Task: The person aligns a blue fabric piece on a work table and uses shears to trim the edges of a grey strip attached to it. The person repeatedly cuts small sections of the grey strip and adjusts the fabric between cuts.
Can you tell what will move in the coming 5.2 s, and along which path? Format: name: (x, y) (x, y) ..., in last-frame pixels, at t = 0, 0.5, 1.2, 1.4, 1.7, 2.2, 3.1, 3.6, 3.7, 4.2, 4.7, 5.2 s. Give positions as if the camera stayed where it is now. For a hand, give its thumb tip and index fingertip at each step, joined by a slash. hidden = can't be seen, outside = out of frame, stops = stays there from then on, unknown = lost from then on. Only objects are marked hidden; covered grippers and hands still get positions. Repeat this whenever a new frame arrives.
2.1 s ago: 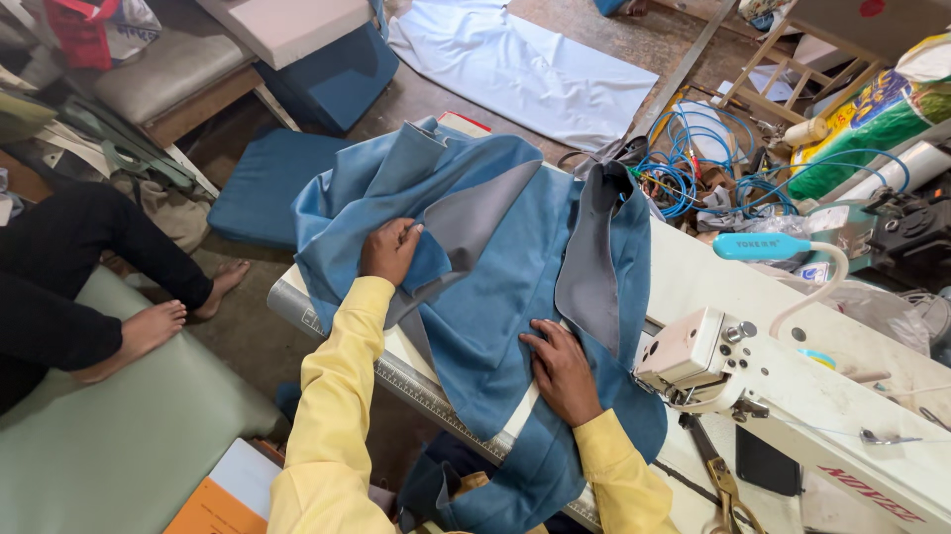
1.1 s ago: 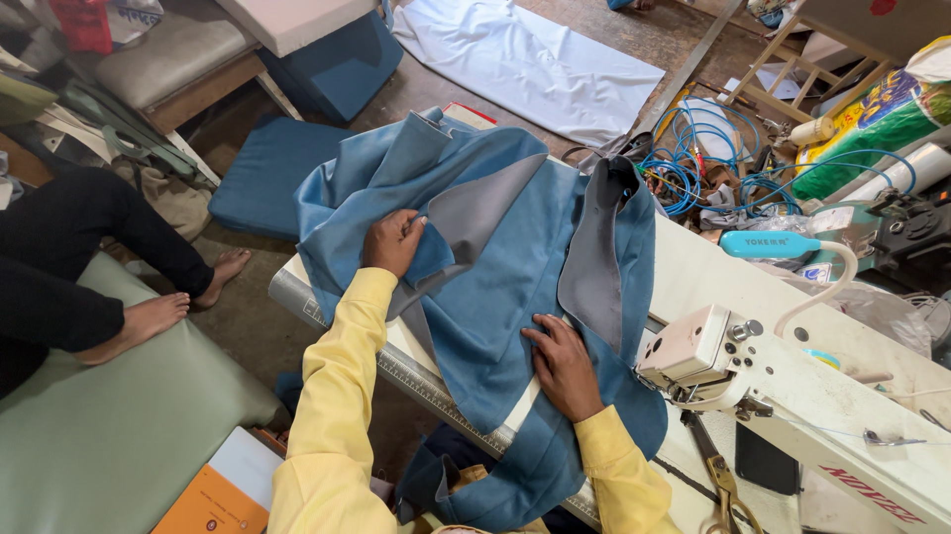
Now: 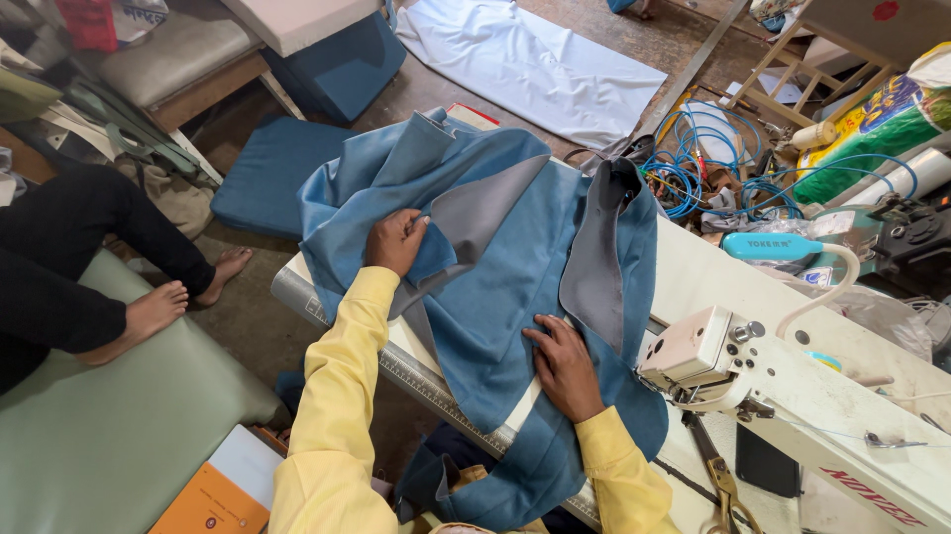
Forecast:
blue fabric with grey backing: (496, 261) (494, 260) (523, 251) (516, 261) (528, 271) (531, 268) (527, 261) stops
left hand: (443, 199)/(432, 199) (440, 196)/(429, 195) (480, 197)/(475, 193) (565, 236)/(562, 226) (567, 161)/(561, 157) (555, 199)/(574, 189) (569, 203)/(590, 195) (568, 203)/(592, 193) (569, 202)/(593, 192) (571, 201)/(595, 193) (555, 203)/(578, 179) (557, 209)/(580, 194)
right hand: (533, 347)/(522, 326) (528, 345)/(517, 322) (572, 327)/(571, 306) (606, 219)/(576, 213) (633, 205)/(573, 203) (632, 234)/(590, 232) (616, 227)/(586, 218) (615, 224)/(586, 216) (616, 227)/(586, 218) (617, 224)/(588, 217) (610, 228)/(577, 217) (611, 234)/(578, 222)

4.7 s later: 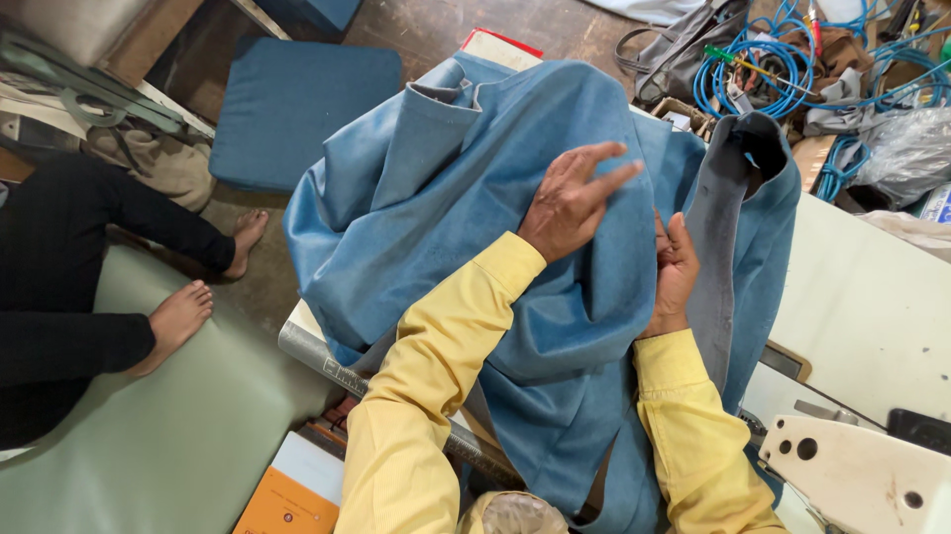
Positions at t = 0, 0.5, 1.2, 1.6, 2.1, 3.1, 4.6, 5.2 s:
left hand: (606, 193)/(642, 160) (608, 197)/(643, 180) (609, 199)/(649, 182) (614, 194)/(655, 176) (615, 196)/(656, 178) (590, 190)/(623, 172) (610, 215)/(630, 197) (620, 224)/(641, 204)

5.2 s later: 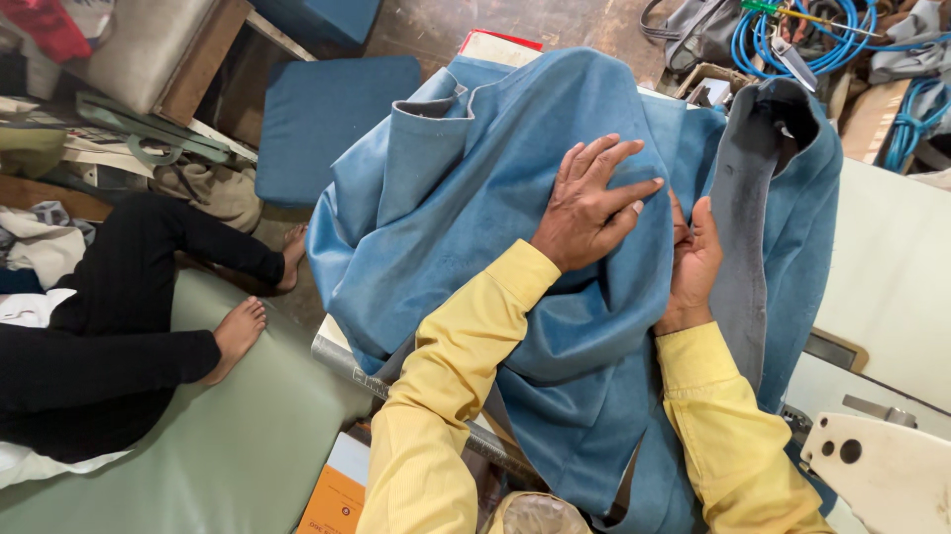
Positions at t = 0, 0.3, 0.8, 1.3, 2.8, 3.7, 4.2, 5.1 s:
left hand: (635, 209)/(657, 187) (648, 210)/(662, 189) (617, 167)/(638, 139) (623, 182)/(658, 172) (612, 176)/(640, 152) stops
right hand: (713, 196)/(655, 177) (715, 189)/(657, 168) (715, 170)/(640, 165) stops

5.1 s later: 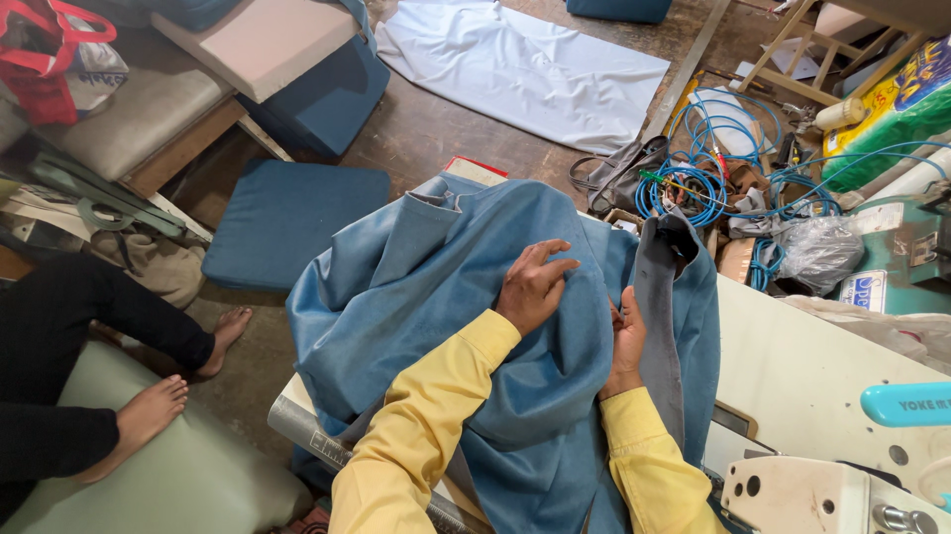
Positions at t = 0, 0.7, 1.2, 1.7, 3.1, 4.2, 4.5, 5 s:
blue fabric with grey backing: (526, 341) (527, 340) (525, 344) (540, 374) (535, 366) (508, 340) (520, 342) (522, 342)
left hand: (561, 273)/(580, 259) (561, 273)/(580, 259) (564, 255)/(565, 209) (608, 343)/(608, 294) (542, 347)/(473, 312) (522, 361)/(471, 308) (523, 357)/(478, 305) (524, 358)/(487, 306)
right hand: (633, 281)/(585, 275) (633, 283)/(587, 279) (713, 297)/(672, 272) (619, 465)/(643, 422) (637, 467)/(627, 429) (573, 493)/(581, 501) (558, 453)/(569, 489) (568, 441)/(577, 482)

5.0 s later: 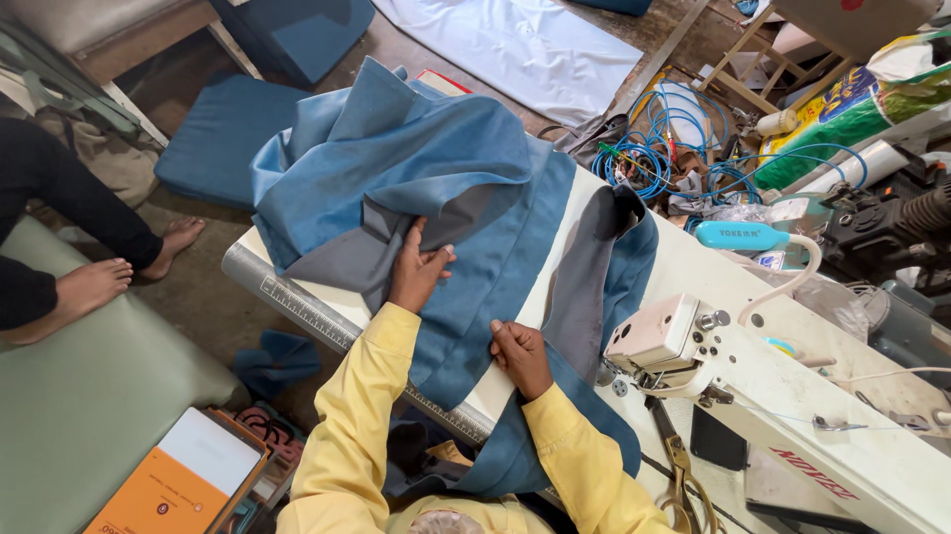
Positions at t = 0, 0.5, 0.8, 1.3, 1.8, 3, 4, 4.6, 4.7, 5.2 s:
blue fabric with grey backing: (461, 225) (460, 227) (459, 227) (460, 228) (460, 227) (461, 227) (482, 242) (485, 246) (484, 245) (482, 255)
left hand: (460, 236)/(435, 193) (459, 236)/(435, 194) (458, 237)/(434, 195) (458, 237)/(439, 201) (459, 236)/(440, 201) (458, 237)/(445, 205) (461, 245)/(448, 214) (459, 247)/(456, 225) (462, 249)/(456, 226) unknown
right hand: (489, 310)/(492, 344) (490, 312)/(491, 345) (489, 312)/(490, 344) (489, 312)/(491, 345) (489, 312)/(490, 344) (488, 311)/(490, 344) (497, 335)/(497, 365) stops

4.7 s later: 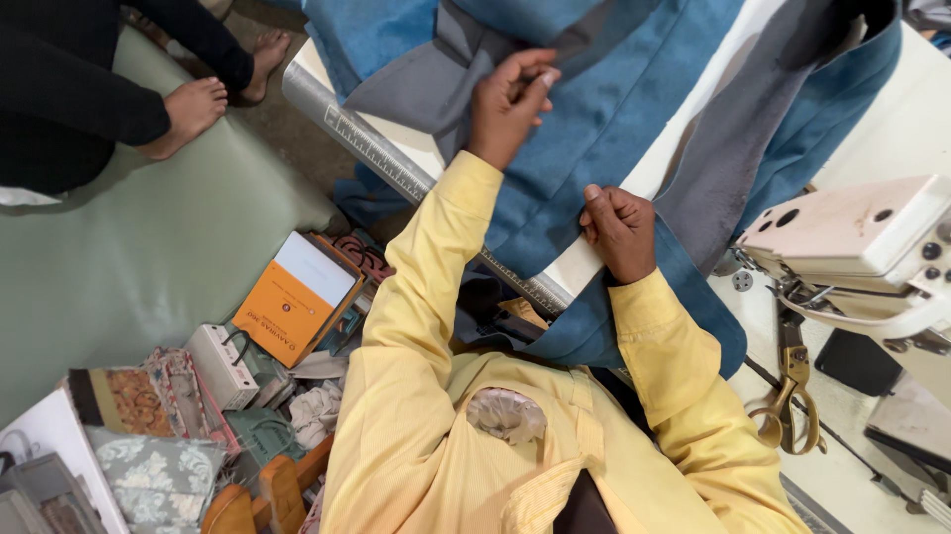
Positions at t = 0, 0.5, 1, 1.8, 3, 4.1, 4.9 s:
blue fabric with grey backing: (594, 62) (589, 78) (581, 98) (581, 117) (532, 138) (566, 166) (583, 201)
right hand: (593, 187)/(587, 223) (592, 185)/(588, 220) (590, 180)/(586, 214) (616, 175)/(619, 150) (582, 194)/(588, 185) (588, 283)/(602, 267) (618, 295)/(620, 295)

